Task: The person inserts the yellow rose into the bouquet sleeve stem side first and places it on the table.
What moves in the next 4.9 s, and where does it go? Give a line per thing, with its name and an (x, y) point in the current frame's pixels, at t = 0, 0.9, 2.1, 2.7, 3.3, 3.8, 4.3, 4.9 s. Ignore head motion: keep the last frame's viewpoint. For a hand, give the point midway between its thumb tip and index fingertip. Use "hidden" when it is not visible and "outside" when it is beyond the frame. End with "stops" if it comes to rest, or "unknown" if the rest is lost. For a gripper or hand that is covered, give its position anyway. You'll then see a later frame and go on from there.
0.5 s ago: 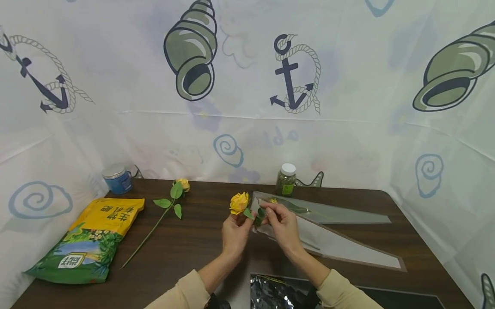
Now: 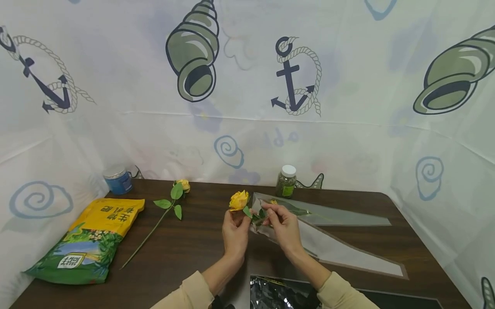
yellow rose: (247, 210) (247, 206) (250, 208) (257, 212) (260, 210) (261, 211) (267, 220) (267, 220)
pink-edged white bouquet sleeve: (325, 246) (324, 246) (326, 251) (328, 254) (330, 253) (329, 252) (330, 256) (332, 257)
left hand: (242, 211) (244, 210) (238, 204) (244, 209) (249, 210) (251, 211) (254, 218) (251, 214)
right hand: (258, 207) (258, 208) (259, 205) (261, 204) (265, 203) (264, 204) (263, 203) (268, 212)

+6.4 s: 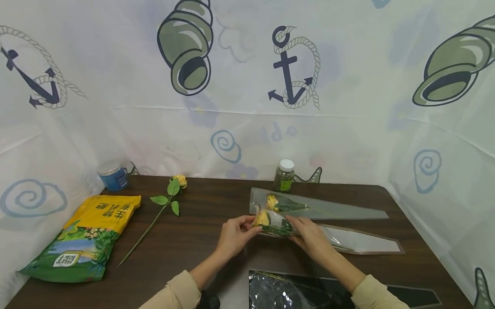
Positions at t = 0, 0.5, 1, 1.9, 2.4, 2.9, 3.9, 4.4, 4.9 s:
yellow rose: (275, 225) (278, 226) (283, 234) (289, 239) stops
black bouquet sleeve: (325, 293) (325, 293) (325, 293) (325, 293) (325, 293) (325, 293) (355, 266) (346, 261) (338, 257)
left hand: (253, 222) (251, 223) (253, 230) (241, 247) (239, 246) (230, 281) (251, 298) (256, 289) (259, 287)
right hand: (281, 227) (292, 228) (296, 236) (306, 240) (312, 238) (276, 285) (267, 282) (265, 274) (264, 270)

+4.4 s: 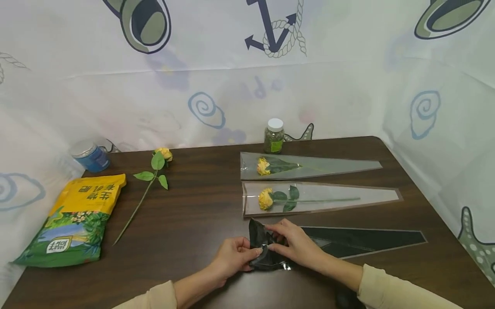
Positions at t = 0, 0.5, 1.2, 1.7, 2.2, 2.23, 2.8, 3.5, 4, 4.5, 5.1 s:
yellow rose: (154, 178) (154, 178) (154, 178) (154, 178) (154, 178) (154, 178) (154, 178) (155, 177) (160, 177) (182, 174) (194, 170)
left hand: (251, 250) (255, 248) (253, 237) (247, 236) (246, 231) (246, 230) (188, 197) (139, 192) (145, 194) (175, 187) (199, 183)
right hand: (259, 236) (258, 232) (261, 230) (267, 226) (265, 223) (265, 223) (263, 224) stops

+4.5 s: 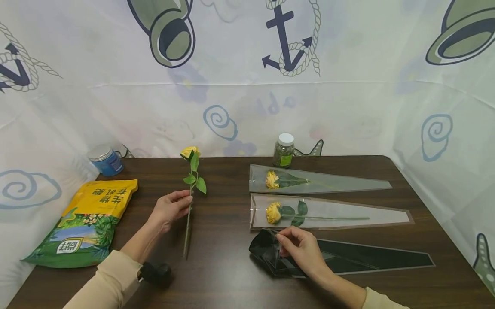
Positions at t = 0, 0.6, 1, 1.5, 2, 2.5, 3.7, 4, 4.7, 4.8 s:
yellow rose: (193, 183) (206, 180) (211, 189) (218, 196) (223, 199) (230, 201) (238, 215) (238, 221) (246, 225) (246, 223)
black bouquet sleeve: (335, 257) (334, 257) (332, 257) (332, 258) (331, 263) (329, 264) (330, 258) (330, 257) (329, 250) (327, 246)
left hand: (185, 195) (210, 193) (218, 202) (226, 213) (233, 217) (235, 214) (236, 221) (235, 221) (246, 227) (244, 224)
right hand: (270, 237) (269, 237) (268, 236) (265, 236) (261, 233) (260, 230) (262, 225) (262, 224) (260, 221) (261, 220)

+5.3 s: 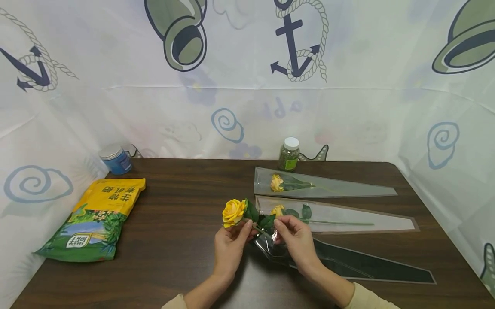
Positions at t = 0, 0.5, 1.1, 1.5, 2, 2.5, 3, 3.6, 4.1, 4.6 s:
yellow rose: (254, 222) (259, 222) (259, 222) (262, 224) (263, 226) (266, 228) (270, 231) (273, 233) (279, 234) (283, 235)
black bouquet sleeve: (335, 260) (335, 255) (336, 255) (336, 250) (336, 251) (337, 251) (343, 262) (341, 259) (342, 254) (343, 254)
left hand: (245, 222) (253, 222) (245, 215) (247, 215) (253, 218) (254, 221) (254, 223) (255, 225) (259, 229) (260, 235)
right hand: (267, 222) (268, 217) (269, 216) (270, 214) (269, 214) (270, 214) (273, 224) (288, 247) (292, 243) (292, 241)

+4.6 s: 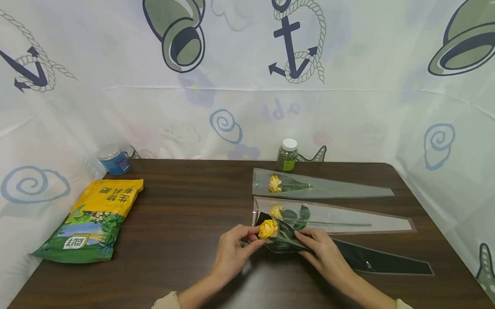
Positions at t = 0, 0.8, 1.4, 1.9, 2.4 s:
yellow rose: (281, 236) (284, 239) (288, 244) (286, 248) (294, 250)
left hand: (258, 236) (260, 239) (262, 245) (260, 248) (262, 251)
right hand: (290, 242) (292, 243) (296, 244) (294, 246) (302, 248)

